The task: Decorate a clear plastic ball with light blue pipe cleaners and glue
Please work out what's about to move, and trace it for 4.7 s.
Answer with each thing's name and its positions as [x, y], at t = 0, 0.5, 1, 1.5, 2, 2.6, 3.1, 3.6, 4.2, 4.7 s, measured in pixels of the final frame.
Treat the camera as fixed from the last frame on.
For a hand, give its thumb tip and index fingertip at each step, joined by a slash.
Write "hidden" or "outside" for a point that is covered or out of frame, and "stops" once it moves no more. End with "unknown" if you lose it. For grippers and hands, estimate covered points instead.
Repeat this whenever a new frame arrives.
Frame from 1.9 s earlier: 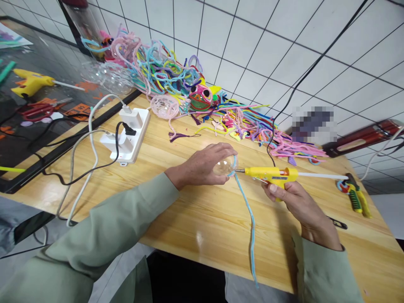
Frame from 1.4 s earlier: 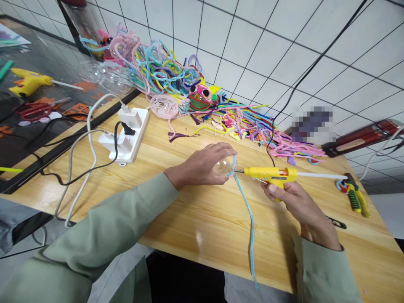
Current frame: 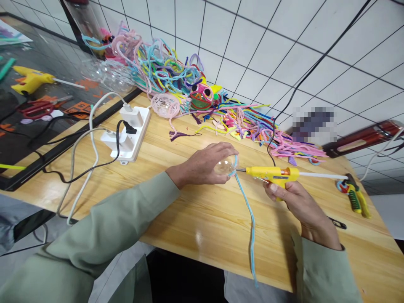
clear plastic ball with blue trim: [226, 166] [225, 164] [226, 164] [225, 161] [222, 157] [225, 159] stops
yellow hot glue gun: [273, 175] [274, 175] [273, 175] [304, 169] [370, 176] [296, 177] [286, 174] [272, 174] [269, 174] [268, 174]
left hand: [226, 175]/[240, 157] [226, 173]/[239, 154] [228, 173]/[238, 153] [227, 170]/[236, 150] [227, 166]/[234, 145] [227, 167]/[234, 146] [227, 171]/[238, 150] stops
right hand: [268, 184]/[274, 197] [269, 185]/[273, 196] [268, 186]/[270, 195] [295, 180]/[279, 174] [351, 187]/[352, 171] [292, 182]/[287, 173] [275, 185]/[267, 180] [264, 184]/[260, 184] [262, 184]/[255, 180] [261, 185]/[254, 181]

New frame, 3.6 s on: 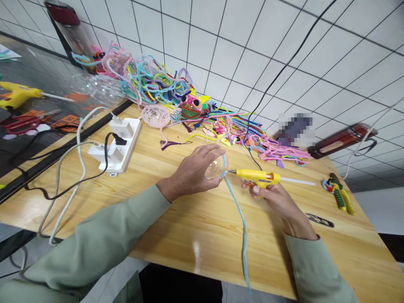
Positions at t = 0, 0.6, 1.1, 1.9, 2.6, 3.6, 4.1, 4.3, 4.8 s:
yellow hot glue gun: [258, 178] [256, 178] [255, 178] [255, 177] [312, 166] [322, 179] [333, 186] [325, 191] [322, 194]
right hand: [251, 188]/[248, 188] [250, 188]/[244, 185] [249, 189]/[243, 185] [253, 189]/[245, 190] [294, 183]/[290, 169] [323, 179]/[318, 181] [332, 183]/[326, 188] [324, 186]/[328, 187] [335, 191]/[337, 193]

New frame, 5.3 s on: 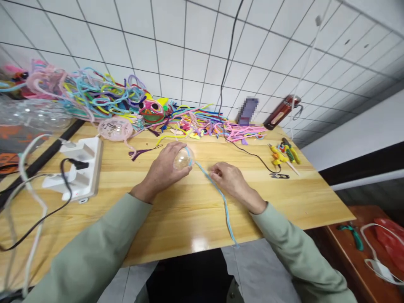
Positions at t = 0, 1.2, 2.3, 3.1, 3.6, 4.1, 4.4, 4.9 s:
clear plastic ball with blue trim: [183, 159] [187, 165] [191, 169] stops
light blue pipe cleaner: [223, 195] [233, 142] [217, 147] [217, 147] stops
left hand: [186, 165]/[185, 147] [194, 172]/[193, 154] [198, 175]/[198, 160] stops
right hand: [209, 173]/[208, 173] [219, 154]/[220, 152] [200, 161]/[204, 158] [200, 161]/[204, 158] stops

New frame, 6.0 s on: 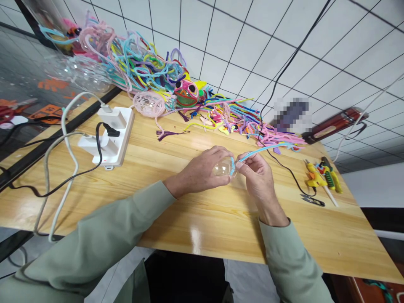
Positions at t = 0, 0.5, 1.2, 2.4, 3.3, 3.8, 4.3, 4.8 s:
light blue pipe cleaner: [264, 148] [261, 147] [245, 144] [243, 140] [248, 137] [237, 139] stops
small black thread snips: [312, 200] [312, 200] [312, 200] [312, 200] [312, 200] [301, 204] [278, 211] [266, 212]
right hand: [235, 163]/[239, 159] [234, 162]/[238, 159] [233, 162]/[241, 153] [233, 163]/[237, 149] [336, 194]/[332, 194] [308, 215]/[303, 208] [287, 211]/[287, 212] [270, 216]/[269, 212]

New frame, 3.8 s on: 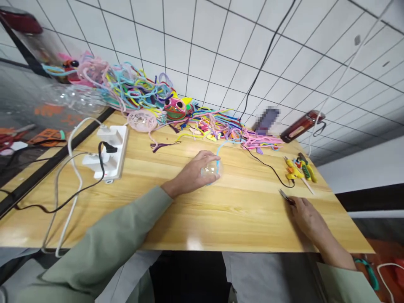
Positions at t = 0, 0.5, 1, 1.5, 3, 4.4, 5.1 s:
small black thread snips: [286, 197] [266, 204] [254, 206] [240, 165] [225, 170] stops
right hand: [293, 205]/[289, 200] [274, 204]/[274, 205] [258, 210]/[258, 207] [239, 171]/[234, 168] [225, 173]/[226, 175] stops

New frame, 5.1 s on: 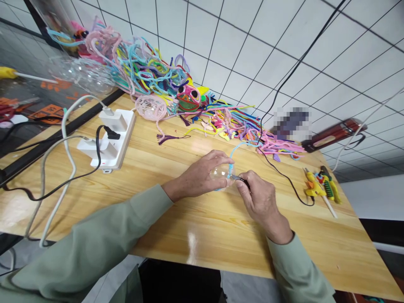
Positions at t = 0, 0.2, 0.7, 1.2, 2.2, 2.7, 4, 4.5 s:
right hand: [239, 181]/[237, 183] [237, 181]/[236, 184] [236, 181]/[235, 184] [236, 181]/[235, 184] [222, 188]/[235, 170] [223, 184]/[234, 171] [237, 181]/[234, 180] [239, 180]/[237, 181]

